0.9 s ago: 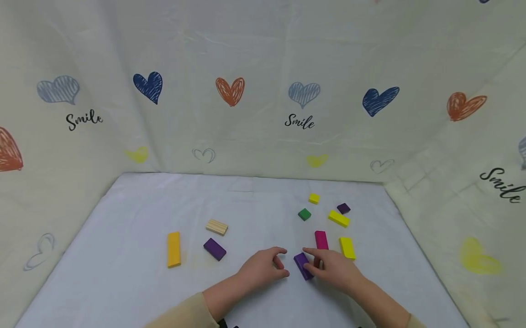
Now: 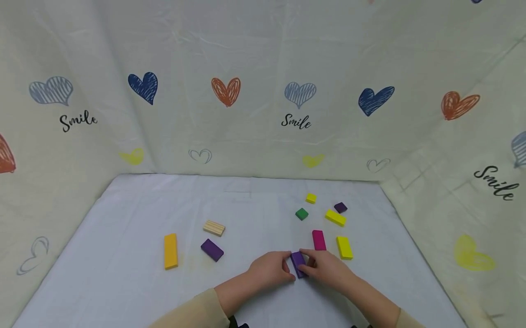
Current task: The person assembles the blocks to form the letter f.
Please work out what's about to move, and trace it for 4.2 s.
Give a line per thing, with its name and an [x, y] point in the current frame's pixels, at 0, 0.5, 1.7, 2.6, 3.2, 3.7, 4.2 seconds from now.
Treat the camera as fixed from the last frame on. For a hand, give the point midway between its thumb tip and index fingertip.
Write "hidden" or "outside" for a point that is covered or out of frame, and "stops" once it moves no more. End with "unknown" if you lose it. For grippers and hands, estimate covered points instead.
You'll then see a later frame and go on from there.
purple rectangular block: [299, 264] [296, 265] [271, 260] [260, 262] stops
left hand: [300, 268] [298, 267] [274, 263] [262, 265] [263, 268] [263, 267] [255, 257]
right hand: [305, 263] [303, 263] [278, 259] [268, 261] [269, 266] stops

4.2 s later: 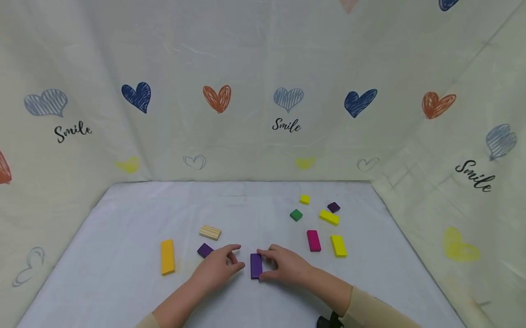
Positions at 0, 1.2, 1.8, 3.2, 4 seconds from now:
purple rectangular block: [206, 251] [208, 253] [211, 252] [237, 237] [255, 240]
left hand: [250, 258] [214, 254] [218, 254] [245, 234] [262, 237]

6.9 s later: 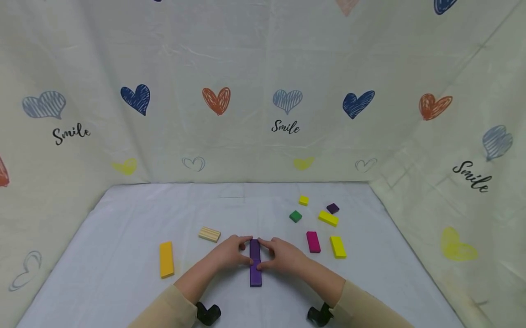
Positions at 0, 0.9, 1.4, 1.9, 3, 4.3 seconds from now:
long orange block: [167, 260] [167, 260] [167, 260] [167, 260] [171, 258] [207, 229]
left hand: [260, 252] [242, 244] [201, 243] [175, 247] [178, 250] [210, 219]

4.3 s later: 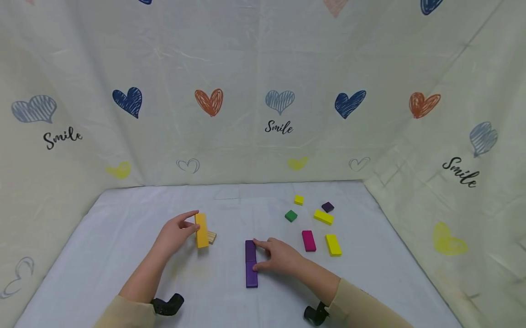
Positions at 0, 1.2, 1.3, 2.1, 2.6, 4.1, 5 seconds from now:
long orange block: [201, 231] [247, 222] [247, 222] [249, 226] stops
left hand: [204, 220] [251, 212] [251, 212] [254, 218] [253, 220] [252, 222] [240, 215]

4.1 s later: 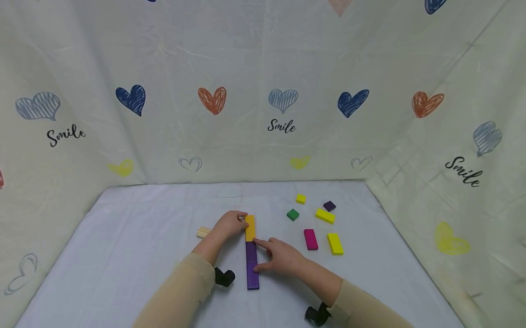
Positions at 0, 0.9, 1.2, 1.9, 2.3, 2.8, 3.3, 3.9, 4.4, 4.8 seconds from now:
natural wood block: [203, 232] [203, 232] [203, 232] [209, 234] [208, 233] [212, 230] [226, 221] [233, 219] stops
left hand: [255, 221] [242, 214] [226, 216] [217, 234] [217, 236] [222, 232] [235, 223] [242, 220] stops

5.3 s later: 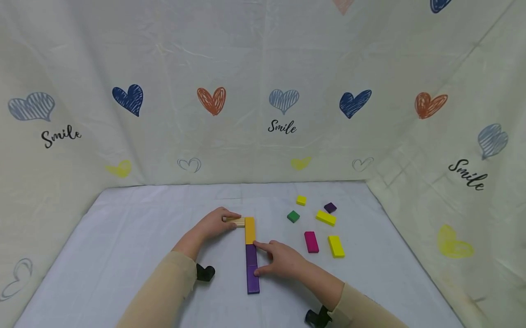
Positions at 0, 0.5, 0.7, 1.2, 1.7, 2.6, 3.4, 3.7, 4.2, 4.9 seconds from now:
magenta block: [311, 241] [311, 241] [311, 241] [311, 241] [311, 241] [312, 240] [303, 234] [293, 229] [274, 222] [264, 222]
right hand: [259, 260] [260, 259] [261, 256] [277, 246] [308, 237] [315, 245] [309, 237] [298, 232] [278, 225] [269, 225]

